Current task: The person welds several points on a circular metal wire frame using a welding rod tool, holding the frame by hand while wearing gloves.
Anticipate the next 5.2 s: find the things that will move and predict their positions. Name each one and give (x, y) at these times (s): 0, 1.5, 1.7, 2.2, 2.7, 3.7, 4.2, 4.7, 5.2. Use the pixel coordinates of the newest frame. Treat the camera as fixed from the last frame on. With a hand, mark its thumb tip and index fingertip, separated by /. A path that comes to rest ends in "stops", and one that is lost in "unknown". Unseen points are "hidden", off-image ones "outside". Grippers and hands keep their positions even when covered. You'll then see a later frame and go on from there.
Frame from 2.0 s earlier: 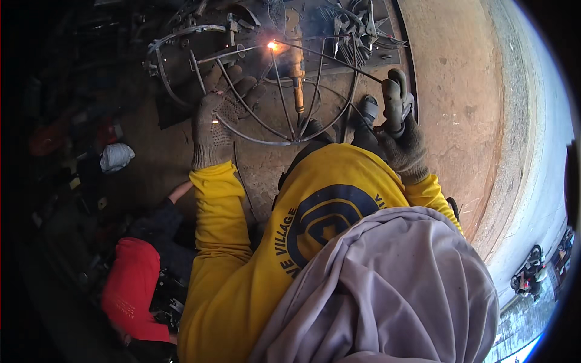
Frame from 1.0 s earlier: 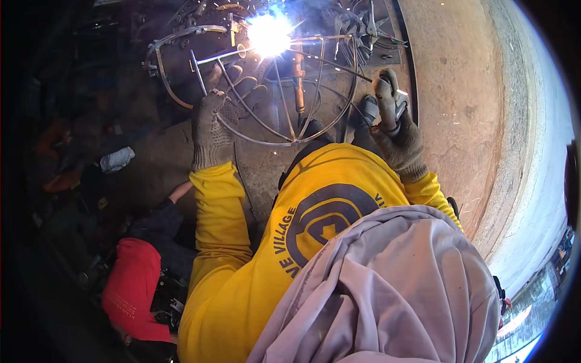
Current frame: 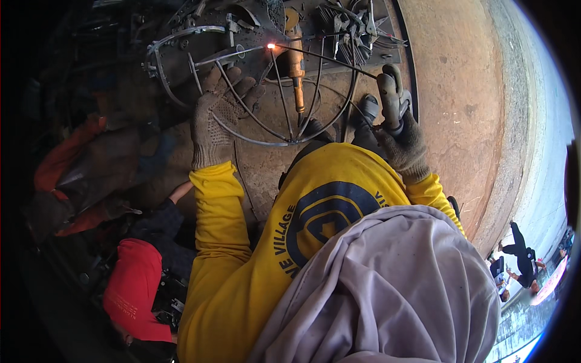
curved metal wire frame: (276, 88) (275, 87) (275, 87) (278, 90) (289, 85) (278, 79) (286, 76) (288, 73) (293, 70)
welding electrode holder with rod: (389, 98) (389, 95) (390, 96) (396, 100) (393, 107) (433, 74) (403, 51) (393, 52) (394, 52)
left hand: (210, 94)/(220, 67) (210, 89)/(221, 64) (212, 90)/(221, 64) (225, 93)/(224, 63) (264, 80)/(249, 54) (215, 82)/(233, 68) (227, 75)/(239, 64) (279, 147)/(289, 124) (316, 114)/(317, 91)
right hand: (379, 130)/(386, 110) (376, 127)/(383, 107) (375, 127)/(383, 107) (380, 130)/(387, 110) (379, 132)/(387, 111) (403, 95)/(398, 85) (352, 79)/(353, 71) (341, 78)/(345, 76) (339, 79)/(345, 70)

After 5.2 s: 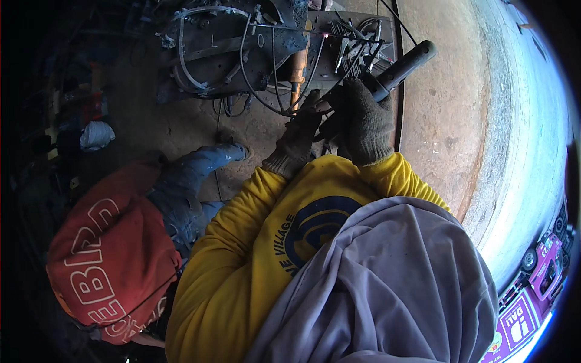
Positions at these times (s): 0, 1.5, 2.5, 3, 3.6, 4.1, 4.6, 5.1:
curved metal wire frame: (307, 69) (269, 64) (281, 67) (284, 67) (288, 66) stops
welding electrode holder with rod: (402, 69) (399, 92) (392, 99) (391, 100) (402, 102) (393, 101) stops
left hand: (318, 114)/(321, 95) (241, 89)/(240, 78) (285, 99)/(252, 84) (232, 101)/(250, 80) (286, 99)/(261, 79) (287, 92)/(256, 80) (289, 96)/(255, 76) (249, 89)/(256, 78)
right hand: (351, 83)/(355, 78) (385, 122)/(393, 105) (381, 126)/(390, 107) (381, 123)/(390, 104) (385, 125)/(393, 103) (382, 127)/(391, 107) (380, 123)/(389, 104) (380, 122)/(388, 99)

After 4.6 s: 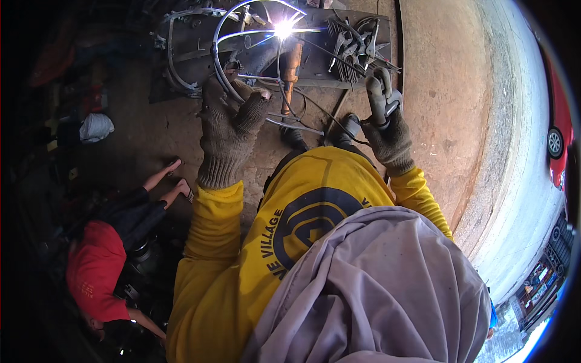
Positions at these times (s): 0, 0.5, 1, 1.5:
left hand: (265, 95)/(233, 75) (225, 89)/(233, 77) (231, 87)/(233, 73) (256, 84)/(236, 75)

